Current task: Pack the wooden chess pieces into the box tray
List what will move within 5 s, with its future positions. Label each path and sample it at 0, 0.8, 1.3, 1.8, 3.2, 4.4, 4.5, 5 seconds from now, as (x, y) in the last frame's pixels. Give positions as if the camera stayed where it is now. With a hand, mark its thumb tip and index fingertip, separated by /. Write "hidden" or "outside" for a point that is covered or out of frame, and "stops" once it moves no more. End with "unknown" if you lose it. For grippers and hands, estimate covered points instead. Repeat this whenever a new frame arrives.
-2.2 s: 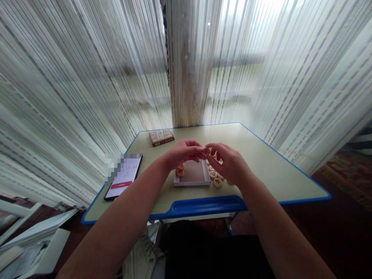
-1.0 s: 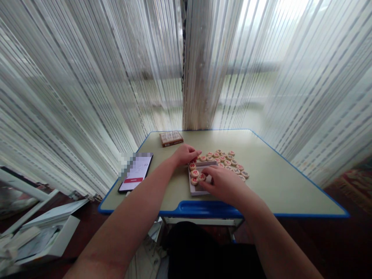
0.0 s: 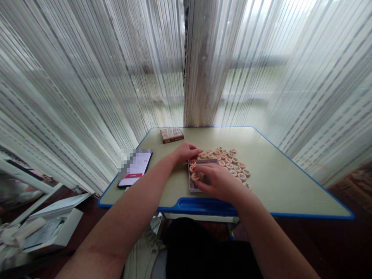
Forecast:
right hand: (198, 181)/(191, 172) (197, 181)/(191, 174) (196, 180)/(192, 173) (194, 179)/(191, 176) (195, 178)/(196, 176) (191, 175)/(190, 170) stops

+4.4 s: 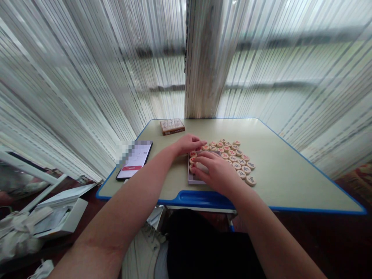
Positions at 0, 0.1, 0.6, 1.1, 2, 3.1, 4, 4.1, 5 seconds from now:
left hand: (209, 143)/(200, 150) (209, 143)/(201, 150) (209, 144)/(200, 150) (209, 144)/(200, 150) (202, 149)/(203, 150) (206, 153)/(205, 153) stops
right hand: (193, 168)/(191, 163) (192, 168)/(190, 162) (193, 168)/(191, 162) (195, 170)/(192, 170) (236, 151)/(229, 147) unknown

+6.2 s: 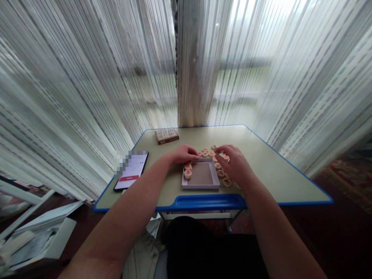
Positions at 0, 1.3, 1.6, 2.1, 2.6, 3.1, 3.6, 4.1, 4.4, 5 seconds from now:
round wooden chess piece: (217, 154) (197, 175) (197, 175) (195, 178) (191, 179) stops
right hand: (216, 154)/(214, 153) (200, 174)/(198, 173) (199, 174)/(199, 175) (200, 175)/(202, 180) (197, 178)/(200, 184) (196, 180)/(200, 186) (197, 176)/(201, 183) (235, 153)/(232, 157) (230, 155)/(226, 155) (218, 163)/(213, 159)

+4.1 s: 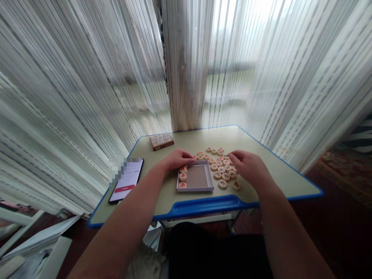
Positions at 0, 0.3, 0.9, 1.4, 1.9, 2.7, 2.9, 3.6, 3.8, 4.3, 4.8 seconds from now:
left hand: (194, 161)/(194, 160) (195, 160)/(194, 160) (196, 160)/(195, 160) (196, 158)/(193, 161) (196, 158)/(193, 161) (191, 153)/(191, 156) (187, 154)/(191, 151) (190, 155)/(195, 157) (190, 156)/(195, 157) (190, 157)/(196, 157) (183, 152)/(189, 151)
right hand: (229, 154)/(226, 158) (224, 156)/(220, 157) (213, 164)/(209, 161) (217, 161)/(213, 155) (221, 161)/(216, 157) (213, 164)/(208, 162) (212, 164)/(209, 163) (213, 164)/(209, 162) (212, 165)/(209, 163) (214, 163)/(213, 159) (213, 163)/(212, 158)

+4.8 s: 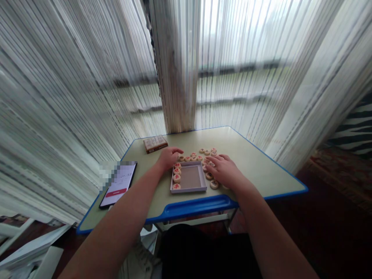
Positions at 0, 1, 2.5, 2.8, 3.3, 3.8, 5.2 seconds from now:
round wooden chess piece: hidden hidden hidden hidden hidden (205, 165) (186, 182)
left hand: (177, 153)/(183, 152) (176, 155)/(181, 155) (182, 159)/(180, 151) (182, 159)/(181, 152) (185, 155)/(187, 156) (182, 160)/(184, 161) (183, 161)/(184, 165)
right hand: (206, 164)/(205, 159) (229, 154)/(221, 151) (206, 163)/(204, 163) (205, 163)/(203, 164) (204, 164)/(202, 164) (205, 163)/(200, 164) (186, 180)/(186, 180)

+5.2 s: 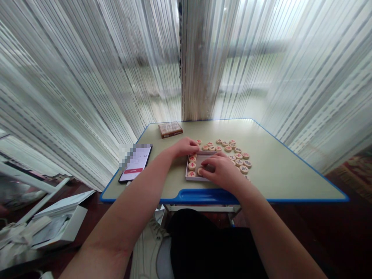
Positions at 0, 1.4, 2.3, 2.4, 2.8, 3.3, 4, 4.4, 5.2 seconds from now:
round wooden chess piece: (201, 171) (197, 170) (194, 172) stops
right hand: (201, 169)/(201, 169) (200, 171)/(196, 168) (200, 171)/(199, 174) (200, 171)/(198, 174) (200, 171)/(198, 174) (199, 171)/(195, 173) (199, 173)/(195, 174) (198, 172)/(201, 179) (196, 168)/(198, 172)

